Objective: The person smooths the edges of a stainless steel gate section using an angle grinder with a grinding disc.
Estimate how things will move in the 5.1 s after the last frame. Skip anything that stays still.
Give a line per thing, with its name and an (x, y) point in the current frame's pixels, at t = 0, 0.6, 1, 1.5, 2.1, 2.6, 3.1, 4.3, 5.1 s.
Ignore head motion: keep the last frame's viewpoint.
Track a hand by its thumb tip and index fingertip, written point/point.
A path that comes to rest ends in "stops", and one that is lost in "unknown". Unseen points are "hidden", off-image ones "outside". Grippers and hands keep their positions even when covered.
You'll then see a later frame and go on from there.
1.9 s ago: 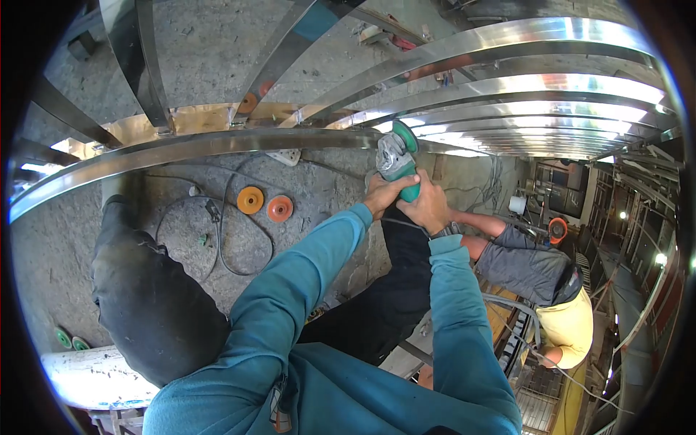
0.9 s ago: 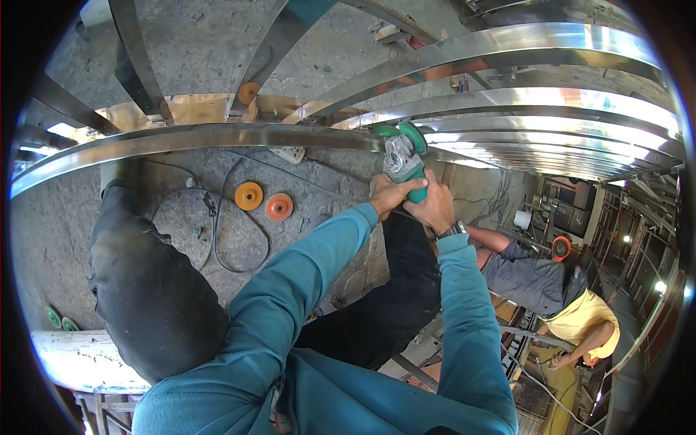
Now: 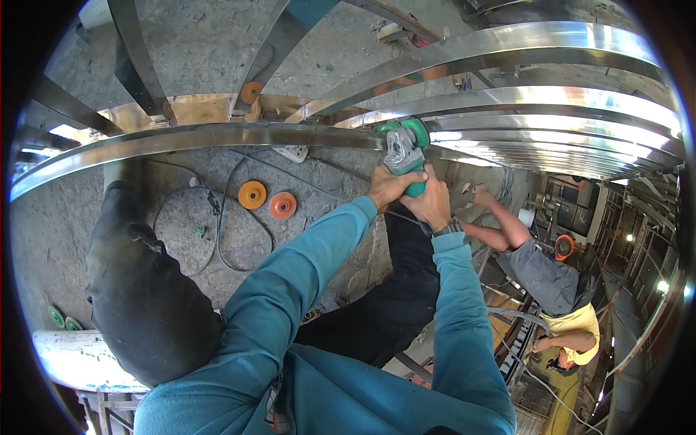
green and black angle grinder: (411, 175) (415, 181) (409, 175) (407, 176) (405, 190) (410, 182) (410, 179) (411, 179) (410, 185)
left hand: (425, 175)/(415, 166) (428, 184)/(415, 175) (421, 173)/(409, 168) (419, 174)/(405, 168) (421, 185)/(409, 181) (422, 178)/(408, 173) (424, 175)/(414, 170) (425, 174)/(414, 172) (424, 180)/(414, 177)
right hand: (405, 194)/(420, 171) (403, 200)/(422, 178) (396, 193)/(417, 169) (391, 193)/(413, 170) (393, 208)/(414, 185) (396, 199)/(415, 176) (399, 197)/(416, 175) (398, 198)/(416, 176) (400, 203)/(417, 180)

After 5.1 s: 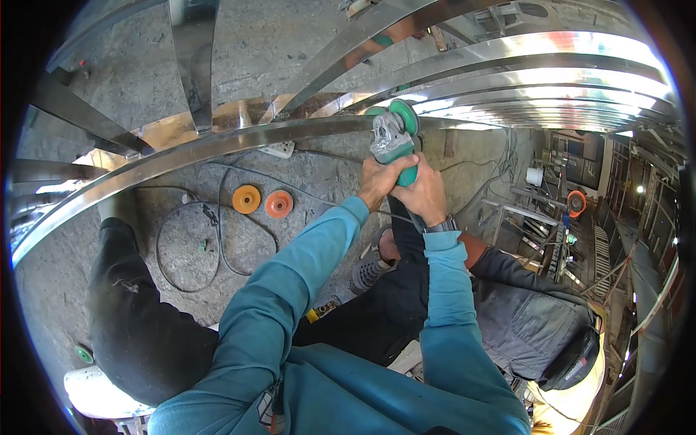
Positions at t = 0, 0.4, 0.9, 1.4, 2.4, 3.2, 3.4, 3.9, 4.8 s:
green and black angle grinder: (401, 164) (401, 167) (399, 155) (406, 190) (457, 208) (361, 208) (355, 217) (355, 227) (353, 225)
green polishing compound block: hidden hidden hidden hidden hidden hidden (310, 181) (345, 136) (304, 168)
left hand: (414, 157)/(405, 155) (413, 161)/(405, 157) (411, 148)/(401, 144) (420, 182)/(398, 183) (397, 282)/(454, 235) (332, 215)/(348, 177) (340, 147)/(323, 151) (375, 140)/(340, 109) (316, 134)/(316, 142)
right hand: (393, 185)/(408, 158) (397, 189)/(410, 160) (390, 175)/(405, 150) (393, 205)/(401, 179) (461, 200)/(443, 172) (369, 195)/(348, 191) (360, 208)/(351, 187) (343, 221)/(384, 169) (353, 216)/(371, 175)

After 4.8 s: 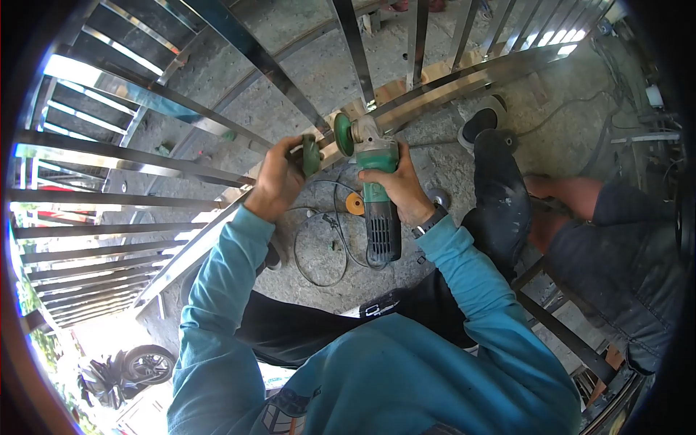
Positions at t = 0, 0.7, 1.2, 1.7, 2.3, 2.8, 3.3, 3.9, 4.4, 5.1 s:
green and black angle grinder: (377, 184) (385, 188) (390, 182) (431, 145) (414, 115) (414, 118) (421, 133) (413, 124) (408, 132) (414, 134)
green polishing compound block: (309, 156) hidden hidden hidden hidden (348, 235) hidden hidden hidden hidden
left hand: (300, 135)/(312, 139) (375, 262)/(387, 225) (379, 273)/(390, 219) (365, 267)/(356, 249) (357, 266)/(360, 265) (365, 274)/(370, 265) (366, 270)/(364, 270) (364, 267)/(363, 267) (374, 266)/(372, 261) (368, 267)/(364, 269)
right hand: (363, 175)/(383, 142) (376, 174)/(372, 180) (390, 164)/(389, 170) (421, 126)/(419, 129) (393, 104)/(404, 108) (394, 108)/(405, 111) (402, 121)/(411, 122) (393, 111)/(402, 113) (389, 119)/(400, 120) (398, 121)/(406, 120)

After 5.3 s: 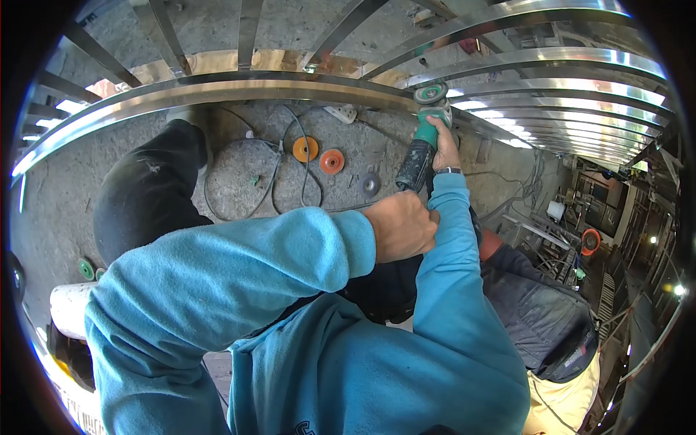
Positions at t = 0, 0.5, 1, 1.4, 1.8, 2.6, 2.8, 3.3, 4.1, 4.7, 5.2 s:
green and black angle grinder: (426, 135) (424, 136) (424, 135) (419, 131) (406, 129) (435, 142) (445, 145) (454, 133) (454, 133) (452, 121) (449, 117)
left hand: (408, 237)/(400, 232) (401, 238)/(394, 238) (404, 235)/(397, 228) (409, 239)/(400, 236) (404, 240)/(397, 237) (396, 242)/(389, 240) stops
right hand: (429, 117)/(424, 118) (428, 118)/(424, 119) (428, 116)/(423, 117) (425, 112)/(420, 114) (416, 110)/(413, 111) (438, 122)/(447, 120) (441, 127)/(461, 123) (446, 128)/(473, 108) (446, 129)/(475, 110) (441, 116)/(470, 97) (440, 115)/(471, 98)

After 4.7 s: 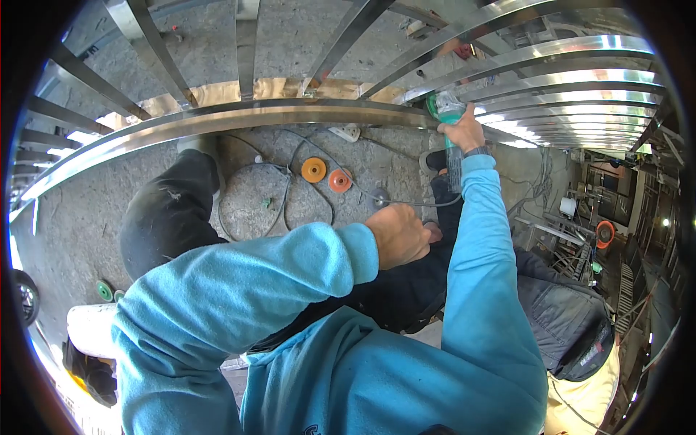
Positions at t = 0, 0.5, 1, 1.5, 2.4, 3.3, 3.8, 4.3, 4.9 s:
green and black angle grinder: (451, 130) (448, 127) (461, 158) (448, 129) (460, 145) (486, 174) (500, 156) (499, 142) (538, 223)
left hand: (403, 247)/(394, 248) (408, 251)/(394, 249) (412, 255)/(399, 253) (411, 252)/(396, 249) (394, 251)/(385, 251) (460, 186)/(443, 160) (443, 229)/(443, 195) (410, 201)/(415, 176) unknown
right hand: (441, 127)/(467, 105) (439, 126)/(467, 106) (450, 153)/(477, 132) (439, 127)/(467, 107) (464, 131)/(456, 134) (503, 159)/(488, 157) (518, 152)/(501, 141) (512, 144)/(500, 130) (551, 199)/(540, 193)

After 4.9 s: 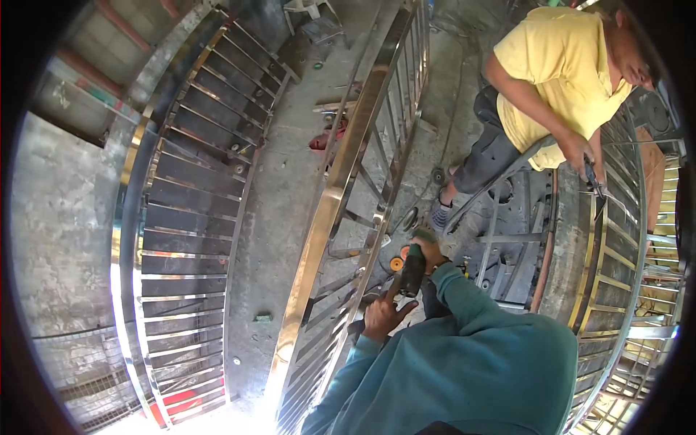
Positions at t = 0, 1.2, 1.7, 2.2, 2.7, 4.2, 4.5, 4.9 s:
green and black angle grinder: (414, 256) (425, 181) (447, 133) (461, 92) (478, 43) (448, 2) (447, 1) (437, 18)
green polishing compound block: hidden hidden hidden (403, 35) (431, 13) hidden hidden hidden
left hand: (413, 301)/(395, 281) (410, 245)/(387, 232) (398, 172)/(378, 170) (415, 40)/(404, 35) (441, 20)/(435, 14) (480, 26)/(480, 32) (489, 40)/(491, 45) (445, 45)/(448, 49)
right hand: (408, 248)/(409, 240) (425, 163)/(422, 170) (454, 115)/(447, 125) (463, 80)/(455, 90) (477, 34)/(488, 46) outside/(442, 2) outside/(439, 2) (431, 14)/(431, 20)

